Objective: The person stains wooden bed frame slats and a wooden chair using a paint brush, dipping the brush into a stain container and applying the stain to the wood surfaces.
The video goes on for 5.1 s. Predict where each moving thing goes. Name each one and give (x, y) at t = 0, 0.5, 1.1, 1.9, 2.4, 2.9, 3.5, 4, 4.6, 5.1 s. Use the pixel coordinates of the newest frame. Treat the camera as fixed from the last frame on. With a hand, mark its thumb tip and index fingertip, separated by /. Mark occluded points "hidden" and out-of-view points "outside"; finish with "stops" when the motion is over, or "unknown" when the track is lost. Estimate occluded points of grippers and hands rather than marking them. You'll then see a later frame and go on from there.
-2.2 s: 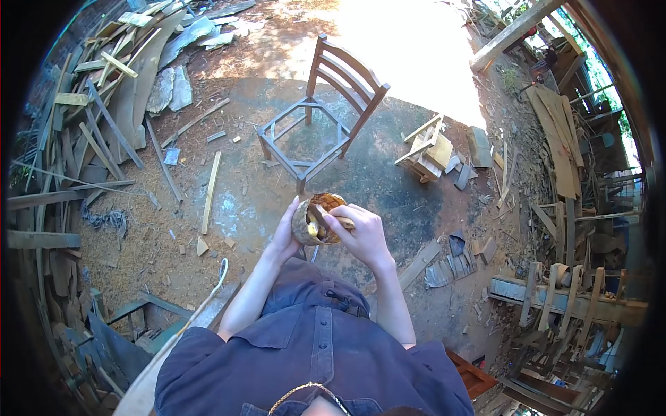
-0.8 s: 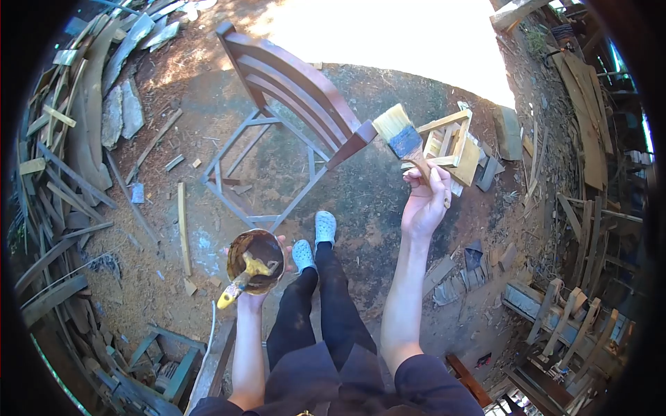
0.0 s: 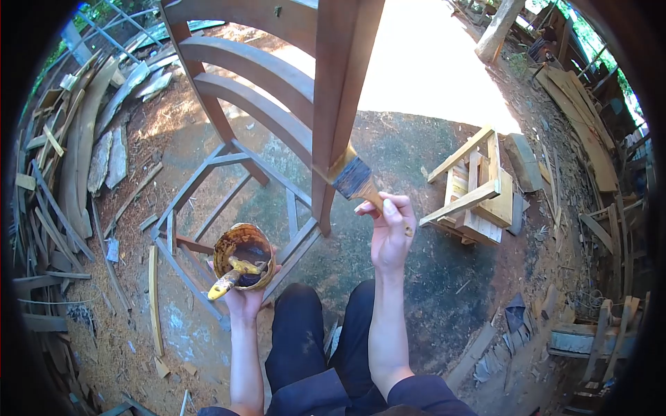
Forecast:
wide paint brush with a wooden handle: (362, 187) (351, 227) (400, 130) (351, 203) (335, 242) (363, 196) (371, 159) (341, 238) (348, 229) (460, 80)
right hand: (390, 204)/(380, 195) (360, 226)/(356, 229) (453, 110)/(431, 105) (379, 218)/(367, 207) (345, 234)/(339, 234) (392, 197)/(375, 191) (409, 184)/(391, 167) (350, 238)/(344, 238) (362, 228)/(352, 226) (510, 134)/(480, 93)

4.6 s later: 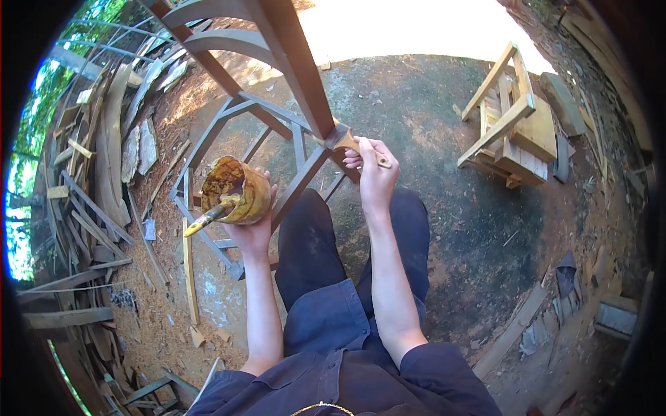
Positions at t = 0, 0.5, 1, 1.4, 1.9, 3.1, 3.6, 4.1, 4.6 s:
wide paint brush with a wooden handle: (350, 144) hidden outside (246, 104) (262, 109) (293, 163) (208, 45) (241, 96) (300, 161)
left hand: (214, 205)/(240, 173) (208, 210)/(229, 177) (208, 212)/(231, 179) (205, 217)/(231, 181) (201, 220)/(230, 181) stops

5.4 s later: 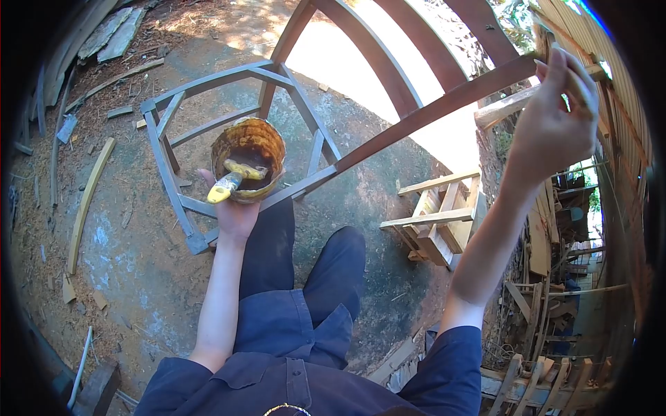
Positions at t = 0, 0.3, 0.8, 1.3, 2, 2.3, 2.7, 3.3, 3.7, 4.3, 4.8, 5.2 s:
round stain container with a yellow-handled brush in it: (249, 160) (245, 159) (245, 160) (245, 159) (245, 159) (245, 159) (246, 160) (247, 161) (246, 159) (248, 160) (247, 183) (229, 234)
wide paint brush with a wooden handle: (554, 60) (446, 103) (336, 181) (467, 131) (429, 119) (355, 166) (348, 156) (557, 105) (369, 158) (385, 171) (548, 136) (519, 134)
right hand: (550, 54)/(551, 51) (419, 112)/(432, 105) (329, 193)/(333, 188) (469, 125)/(467, 121) (403, 144)/(410, 125) (338, 185)/(345, 172) (345, 168)/(349, 155) (546, 102)/(556, 99) (359, 174)/(360, 164) (384, 179)/(386, 167) (541, 135)/(545, 132) (523, 148)/(517, 118)

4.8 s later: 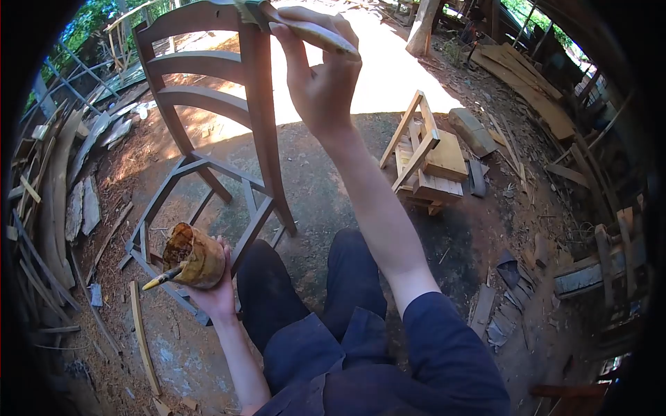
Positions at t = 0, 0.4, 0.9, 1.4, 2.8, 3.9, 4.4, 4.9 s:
round stain container with a yellow-handled brush in it: (195, 257) (207, 298) (203, 307) (199, 311) (170, 321) (183, 265) stops
wide paint brush with a wooden handle: (286, 23) (290, 50) (285, 60) (267, 65) (280, 8) (296, 229) (276, 209) (253, 74)
left hand: (177, 271)/(195, 242) (189, 312)/(202, 285) (187, 322)/(197, 298) (183, 325)/(191, 300) (158, 339)/(164, 311) (165, 273)/(185, 246) (171, 267)/(187, 244) (172, 268)/(185, 245)
right hand: (275, 34)/(279, 25) (299, 55)/(280, 41) (296, 46)/(260, 50) (286, 42)/(255, 42) outside (283, 232)/(284, 228) (268, 210)/(268, 208) (264, 49)/(249, 55)

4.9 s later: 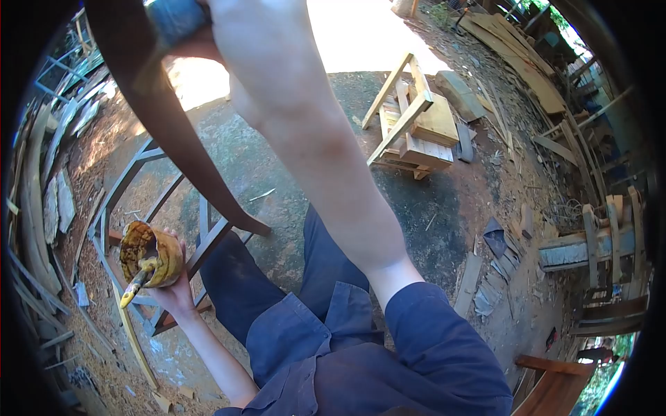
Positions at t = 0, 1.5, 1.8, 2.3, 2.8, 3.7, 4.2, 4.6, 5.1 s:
wide paint brush with a wooden handle: (193, 16) (249, 194) (233, 137) (205, 12) (252, 192) (242, 176) (197, 20) (200, 60) (266, 211)
right hand: outside (245, 196)/(245, 191) (225, 139)/(222, 142) outside (247, 186)/(244, 189) (240, 184)/(242, 184) outside (183, 48)/(192, 37) (258, 208)/(261, 202)

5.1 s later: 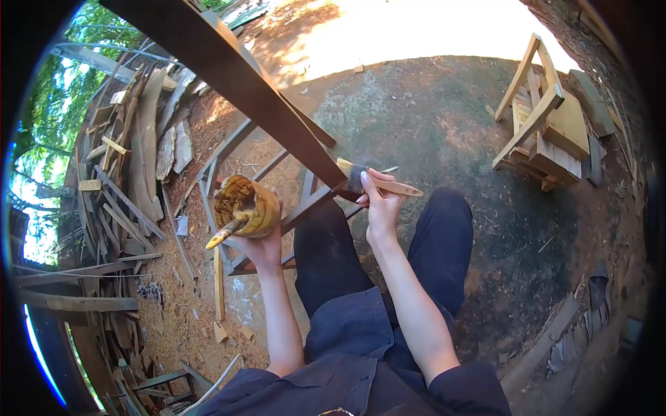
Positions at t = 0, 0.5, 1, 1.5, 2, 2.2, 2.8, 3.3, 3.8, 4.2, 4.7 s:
wide paint brush with a wooden handle: (373, 181) (400, 215) (365, 204) (379, 197) (385, 184) (381, 170) (382, 178) (388, 179) (382, 170) (344, 113) (369, 174)
left hand: (230, 220)/(246, 193) (232, 213)/(254, 183) stops
right hand: (364, 176)/(369, 172) (399, 206)/(399, 207) (365, 201)/(363, 197) (382, 196)/(379, 192) (380, 181)/(387, 183) (380, 161)/(381, 170) (375, 177)/(381, 178) (389, 170)/(388, 176) (378, 166)/(377, 173) (369, 93)/(356, 98) (365, 168)/(370, 171)

